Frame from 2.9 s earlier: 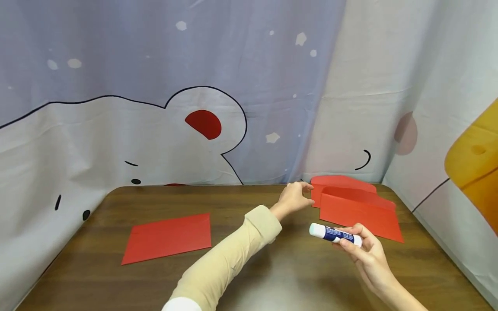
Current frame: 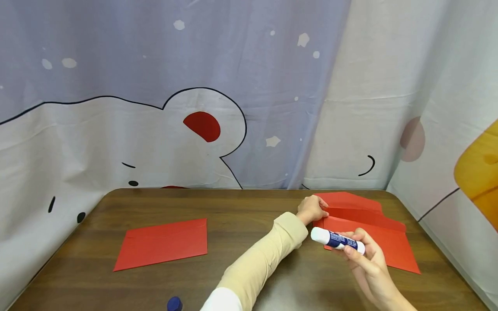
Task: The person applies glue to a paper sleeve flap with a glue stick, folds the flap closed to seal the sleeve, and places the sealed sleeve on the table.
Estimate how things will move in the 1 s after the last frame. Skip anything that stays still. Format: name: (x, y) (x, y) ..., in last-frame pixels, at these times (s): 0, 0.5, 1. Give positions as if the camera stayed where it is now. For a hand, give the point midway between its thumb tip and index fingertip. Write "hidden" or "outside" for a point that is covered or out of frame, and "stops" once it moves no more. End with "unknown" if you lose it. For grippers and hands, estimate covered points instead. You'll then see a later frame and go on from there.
red paper envelope: (369, 239) (361, 230) hidden
red paper envelope: (349, 206) (348, 201) (368, 211)

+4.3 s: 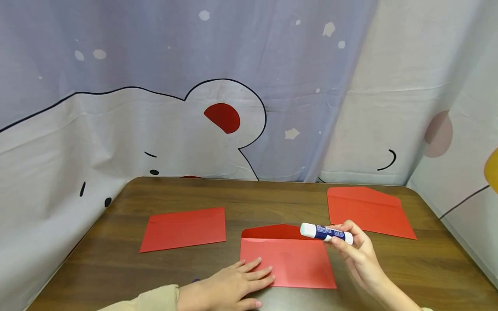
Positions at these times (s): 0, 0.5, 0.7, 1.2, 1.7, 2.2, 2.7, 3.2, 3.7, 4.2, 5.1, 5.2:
white and blue glue stick: (327, 234) (328, 234) (328, 233) (327, 235) (325, 245) (323, 246) (314, 246) (326, 246) (314, 245) (307, 243) (267, 240) (264, 240)
right hand: (334, 235) (335, 235) (334, 234) (328, 232) (319, 239) (316, 243) (308, 245) (318, 245) (308, 244) (301, 244) (262, 241) (258, 241)

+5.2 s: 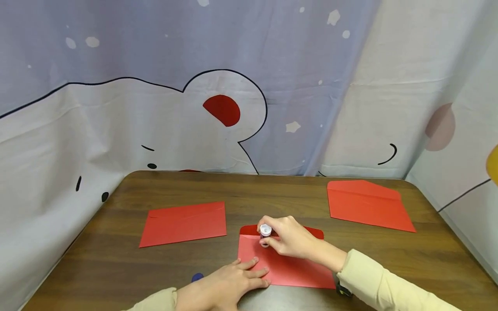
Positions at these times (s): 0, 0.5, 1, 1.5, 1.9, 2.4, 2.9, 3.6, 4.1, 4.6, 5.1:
white and blue glue stick: (265, 235) (245, 234) (245, 236) (243, 234) (255, 234) (250, 236) (266, 235) (289, 236) (307, 235) (304, 237) (323, 236)
right hand: (259, 236) (240, 235) (240, 237) (239, 235) (249, 235) (245, 237) (260, 235) (283, 237) (300, 235) (298, 237) (316, 236)

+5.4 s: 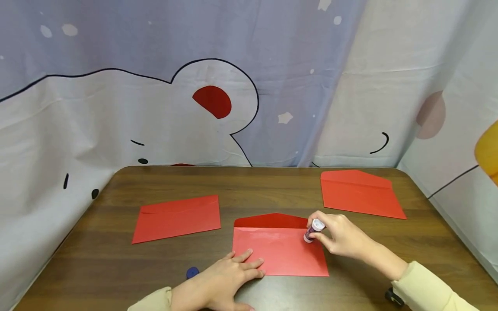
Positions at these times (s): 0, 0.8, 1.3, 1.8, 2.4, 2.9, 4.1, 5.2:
white and blue glue stick: (314, 230) (287, 230) (279, 233) (270, 232) (269, 233) (285, 233) (256, 225) (313, 225)
right hand: (308, 229) (281, 231) (274, 233) (267, 233) (266, 234) (278, 233) (251, 226) (305, 224)

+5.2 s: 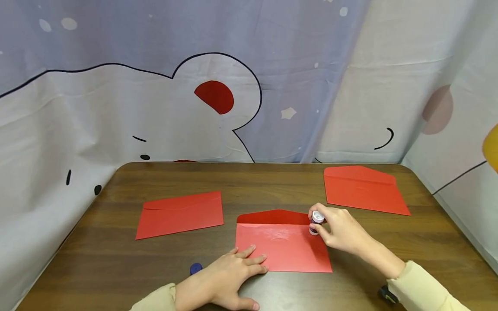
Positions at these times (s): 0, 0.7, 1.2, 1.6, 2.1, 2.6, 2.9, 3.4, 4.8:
white and blue glue stick: (316, 222) (249, 225) (240, 220) (239, 222) (253, 211) (288, 202) (298, 202) (301, 197) (293, 198)
left hand: (264, 285) (263, 285) (263, 284) (263, 284) (261, 282) (262, 263) (264, 242) (267, 227) (268, 244)
right hand: (308, 221) (244, 225) (233, 220) (233, 222) (251, 207) (290, 201) (301, 200) (306, 194) (296, 194)

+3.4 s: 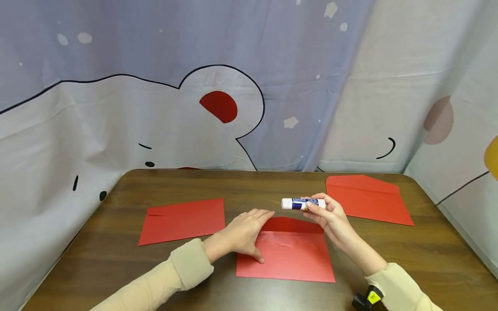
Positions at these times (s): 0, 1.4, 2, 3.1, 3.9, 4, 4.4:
white and blue glue stick: (303, 204) (295, 205) (293, 214) (292, 223) stops
left hand: (270, 234) (271, 251) unknown
right hand: (309, 202) (298, 202) (295, 210) (296, 220) stops

